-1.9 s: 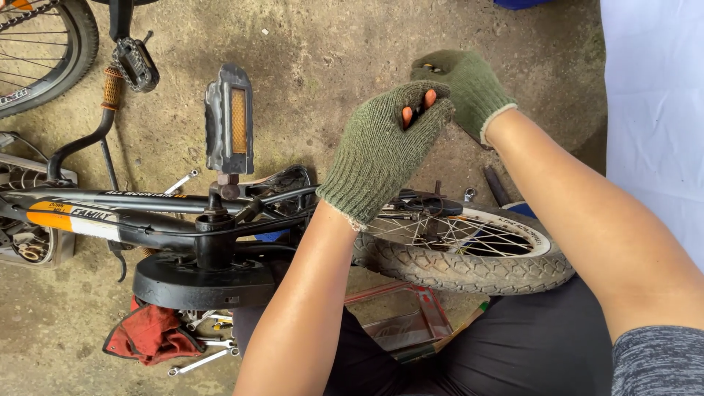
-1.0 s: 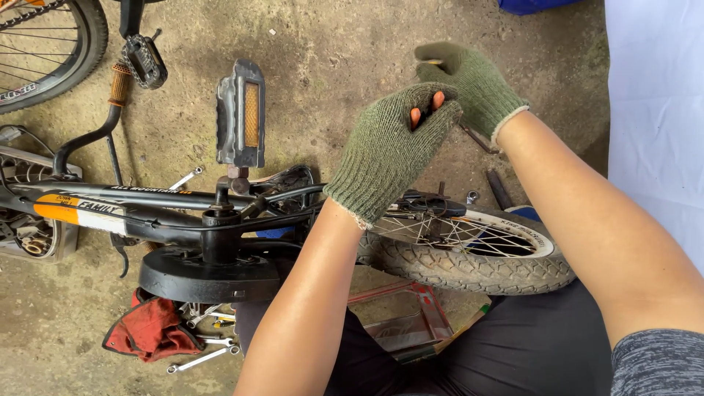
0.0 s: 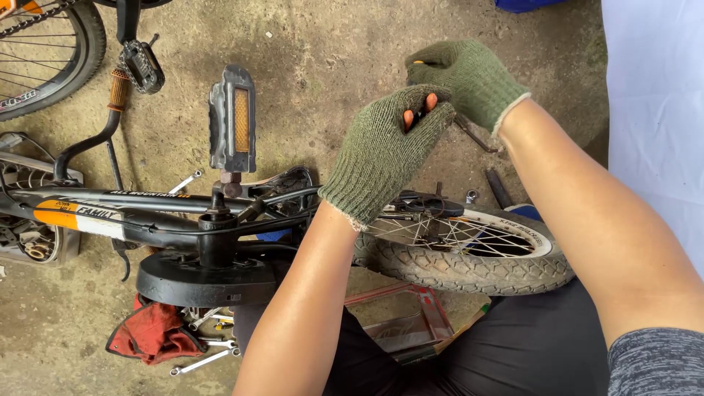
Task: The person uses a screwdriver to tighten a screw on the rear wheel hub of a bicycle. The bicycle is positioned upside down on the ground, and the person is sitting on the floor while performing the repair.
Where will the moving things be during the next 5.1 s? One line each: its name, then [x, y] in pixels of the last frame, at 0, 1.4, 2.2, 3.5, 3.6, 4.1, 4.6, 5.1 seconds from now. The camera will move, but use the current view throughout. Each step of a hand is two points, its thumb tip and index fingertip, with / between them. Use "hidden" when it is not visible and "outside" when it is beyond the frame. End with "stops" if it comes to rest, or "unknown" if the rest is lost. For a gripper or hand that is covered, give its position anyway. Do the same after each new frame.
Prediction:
right hand: [410, 79]/[409, 61] [411, 82]/[410, 62] [420, 106]/[399, 89] [398, 84]/[391, 66] [395, 88]/[393, 61] [411, 98]/[399, 78] [404, 84]/[396, 72] [417, 111]/[401, 99]

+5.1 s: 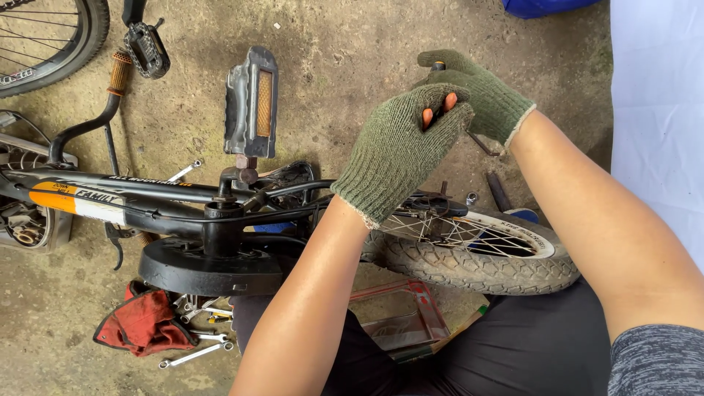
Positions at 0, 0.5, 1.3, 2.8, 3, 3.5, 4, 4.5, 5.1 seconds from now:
black and orange screwdriver: [437, 68] [441, 73] [429, 74] [434, 73] [442, 65] [435, 70] [426, 67] [425, 68] [431, 104]
orange-handled pliers: [439, 110] [443, 112] [424, 106] [424, 100] [425, 98] [424, 101] [422, 97] [420, 99] [409, 119]
left hand: [464, 115]/[464, 102] [468, 115]/[467, 105] [449, 106]/[443, 106] [450, 104]/[444, 94] [448, 100]/[444, 97] [450, 106]/[444, 100] [450, 98]/[445, 100] [450, 102]/[440, 99] [426, 129]/[418, 131]
right hand: [430, 107]/[414, 94] [427, 95]/[421, 66] [429, 84]/[413, 51] [443, 74]/[420, 60] [431, 78]/[425, 61] [430, 82]/[418, 63] [423, 75]/[412, 49] [420, 75]/[408, 55] [434, 91]/[429, 65]

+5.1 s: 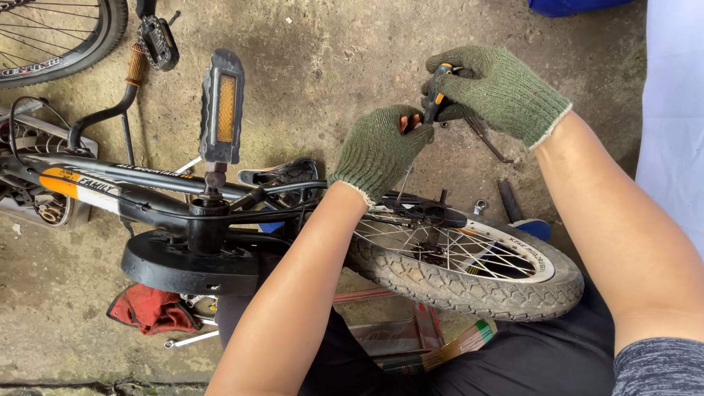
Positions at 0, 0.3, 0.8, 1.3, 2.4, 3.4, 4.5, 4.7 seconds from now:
orange-handled pliers: [409, 122] [412, 135] [410, 135] [411, 136] [408, 144] [409, 145] stops
left hand: [426, 133]/[419, 134] [429, 143]/[414, 148] [426, 146]/[410, 153] [427, 145]/[407, 153] [416, 150]/[406, 150] [419, 154]/[403, 155] stops
right hand: [435, 94]/[433, 66] [431, 91]/[430, 63] [433, 80]/[423, 53] [432, 79]/[433, 46] [425, 86]/[431, 56] [433, 80]/[419, 53] [425, 82]/[438, 56] [428, 80]/[434, 55]

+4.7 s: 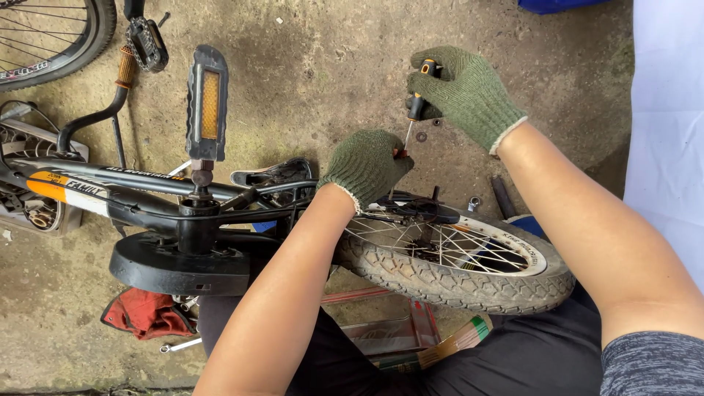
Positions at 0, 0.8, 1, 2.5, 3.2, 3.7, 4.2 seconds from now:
black and orange screwdriver: [416, 110] [426, 123] [457, 121] [527, 159] [517, 154] [512, 180] [540, 189]
orange-handled pliers: [399, 153] [406, 155] [408, 153] [477, 143] [465, 149] [420, 126] [369, 170]
left hand: [406, 161]/[391, 164] [411, 168]/[401, 163] [423, 164]/[412, 162] [397, 203]/[396, 180] [460, 175]/[474, 134] [417, 137]/[427, 89] [423, 188]/[398, 142]
right hand: [412, 85]/[419, 60] [436, 100]/[446, 61] [467, 98]/[478, 48] [488, 144]/[498, 152] [469, 154]/[470, 136] [518, 152]/[522, 85] [576, 149]/[595, 98]

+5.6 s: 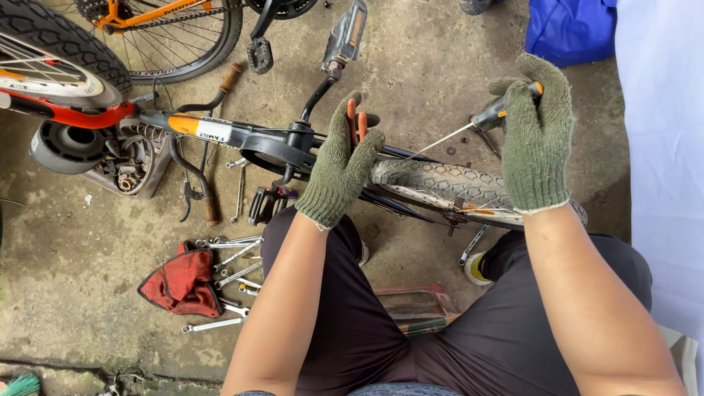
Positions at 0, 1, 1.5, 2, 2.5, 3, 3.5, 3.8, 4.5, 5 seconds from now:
black and orange screwdriver: [484, 118] [522, 111] [537, 112] [531, 102] [509, 94] [493, 79] [484, 82] [480, 83] [474, 87] [465, 87]
orange-handled pliers: [356, 123] [416, 251] hidden hidden hidden hidden hidden hidden hidden hidden
left hand: [377, 138]/[358, 99] [416, 259]/[420, 238] [395, 253]/[401, 242] [388, 246]/[392, 233] [452, 230]/[467, 218] [438, 149]/[444, 141] [474, 105]/[470, 86] [470, 100]/[474, 90] [466, 109]/[471, 99] [459, 108]/[460, 105]
right hand: [516, 90]/[522, 60] [549, 91]/[573, 64] [549, 85]/[563, 73] [536, 84]/[551, 60] [516, 81]/[536, 51] [509, 56]/[520, 36] [494, 65]/[505, 48] [490, 68]/[502, 38] [487, 75]/[494, 47] [478, 69]/[481, 49]

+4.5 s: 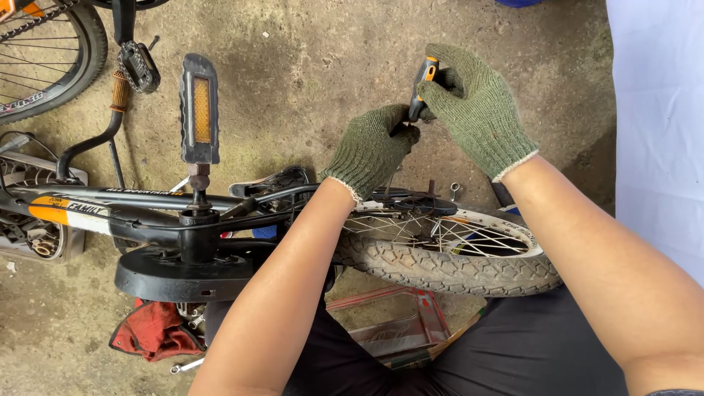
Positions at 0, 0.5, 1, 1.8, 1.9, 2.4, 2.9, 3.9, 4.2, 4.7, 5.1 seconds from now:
black and orange screwdriver: [416, 108] [406, 105] [391, 105] [396, 106] [396, 107] [395, 103] [397, 98] [398, 100] stops
left hand: [411, 137]/[416, 117] [404, 132]/[406, 121] [398, 120]/[394, 123] [400, 123]/[401, 129] [401, 124]/[398, 130] [407, 113]/[405, 131] [412, 110]/[404, 134] [416, 107]/[403, 136] [415, 108]/[402, 140] [407, 108]/[403, 136] [404, 112]/[405, 138]
right hand: [428, 95]/[430, 52] [415, 86]/[416, 49] [397, 85]/[383, 56] [402, 86]/[391, 61] [401, 88]/[391, 60] [404, 74]/[391, 60] [407, 78]/[393, 58] [404, 85]/[398, 56] [404, 88]/[397, 60] [400, 86]/[392, 64] [401, 90]/[395, 69]

